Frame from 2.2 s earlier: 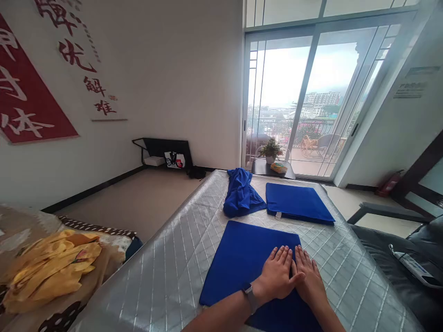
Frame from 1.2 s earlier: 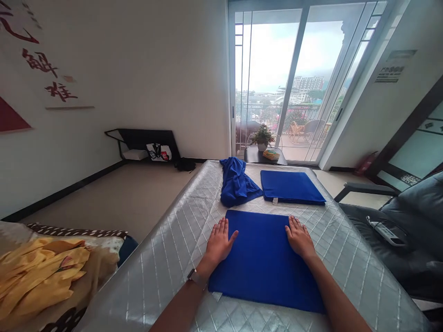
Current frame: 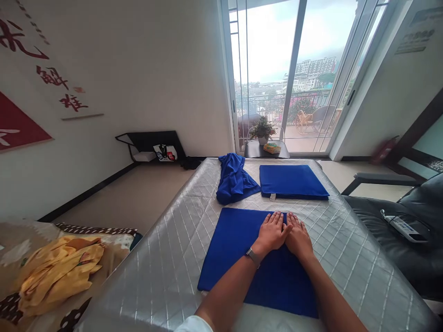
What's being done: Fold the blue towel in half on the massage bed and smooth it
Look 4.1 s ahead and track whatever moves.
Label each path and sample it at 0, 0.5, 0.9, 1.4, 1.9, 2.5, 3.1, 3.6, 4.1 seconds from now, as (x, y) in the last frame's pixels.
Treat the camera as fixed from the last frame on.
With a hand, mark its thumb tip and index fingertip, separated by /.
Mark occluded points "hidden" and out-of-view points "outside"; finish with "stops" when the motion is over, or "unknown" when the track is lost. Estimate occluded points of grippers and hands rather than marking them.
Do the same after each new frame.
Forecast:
left hand: (290, 227)/(284, 215) (241, 217)/(236, 205) (236, 216)/(231, 206) (237, 216)/(231, 206) (235, 216)/(231, 207) (294, 217)/(293, 212) (292, 216)/(286, 210) (273, 216)/(269, 207) (238, 213)/(233, 204)

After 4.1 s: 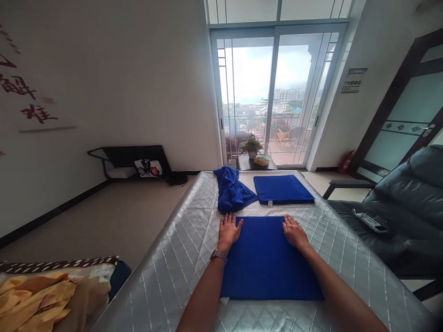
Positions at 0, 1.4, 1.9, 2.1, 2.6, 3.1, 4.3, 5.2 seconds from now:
left hand: (242, 221)/(234, 213) (246, 235)/(236, 225) (237, 236)/(227, 226) (237, 235)/(226, 225) (307, 260)/(297, 240) (241, 265)/(234, 246) (244, 284)/(245, 268) (230, 261)/(230, 247)
right hand: (284, 224)/(285, 215) (286, 234)/(286, 223) (291, 252)/(289, 239) (292, 258)/(291, 243) (298, 260)/(290, 245) (294, 257)/(293, 242) (295, 257)/(293, 244) (293, 271)/(292, 254)

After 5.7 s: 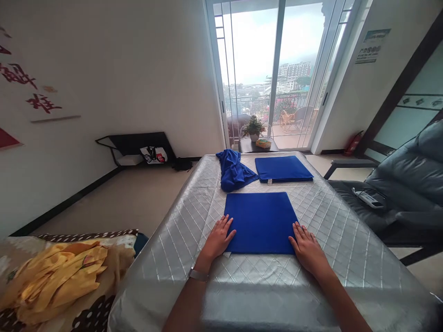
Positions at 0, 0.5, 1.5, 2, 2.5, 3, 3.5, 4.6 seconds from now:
left hand: (235, 232)/(233, 219) (251, 233)/(246, 217) (239, 243)/(227, 228) (240, 245)/(227, 228) (279, 248)/(272, 227) (252, 240)/(244, 224) (243, 249)/(229, 231) (274, 247)/(262, 227)
right hand: (291, 239)/(292, 226) (290, 242)/(292, 228) (294, 243)/(294, 229) (297, 250)/(297, 236) (296, 251)/(295, 236) (300, 252)/(295, 236) (299, 251)/(296, 237) (289, 240)/(291, 226)

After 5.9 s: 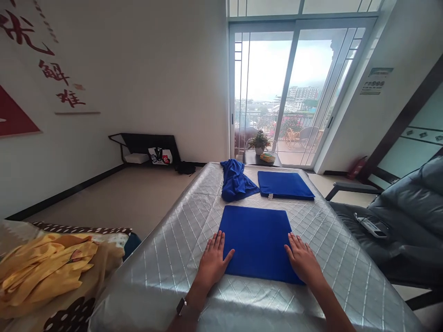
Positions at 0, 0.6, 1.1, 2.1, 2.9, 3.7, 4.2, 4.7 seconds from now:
left hand: (234, 250)/(224, 234) (233, 247)/(223, 232) (291, 245)/(285, 231) (238, 232)/(228, 221) (266, 243)/(262, 228) (237, 223)/(228, 214) (236, 223)/(227, 214) (232, 222)/(225, 214)
right hand: (286, 248)/(287, 236) (282, 242)/(285, 231) (286, 244)/(284, 232) (284, 236)/(285, 227) (281, 230)/(283, 220) (282, 231)/(283, 221) (281, 223)/(282, 215) (279, 221)/(281, 212)

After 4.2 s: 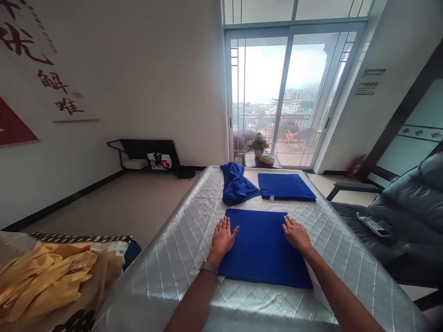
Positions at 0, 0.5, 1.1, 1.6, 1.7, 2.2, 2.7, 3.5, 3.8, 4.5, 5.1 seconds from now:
left hand: (238, 227)/(228, 219) (234, 227)/(227, 218) (294, 227)/(290, 218) (265, 221)/(260, 213) (249, 217)/(244, 210) (237, 217)/(229, 210) (292, 225)/(286, 216) (242, 216)/(232, 209) (242, 215)/(234, 208) (248, 215)/(239, 208) (258, 228)/(251, 218)

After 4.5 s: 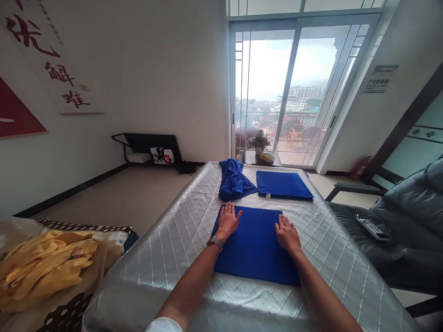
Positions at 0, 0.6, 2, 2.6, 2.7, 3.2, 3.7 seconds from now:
left hand: (242, 211)/(234, 203) (252, 223)/(245, 213) (252, 245)/(248, 229) (226, 245)/(221, 229) (233, 245)/(226, 229) (283, 271)/(282, 249) (226, 258)/(222, 240)
right hand: (276, 224)/(279, 215) (277, 224)/(280, 215) (278, 247)/(281, 234) (281, 266)/(284, 250) (282, 267)/(284, 250) (282, 269)/(282, 252) (282, 268)/(281, 252)

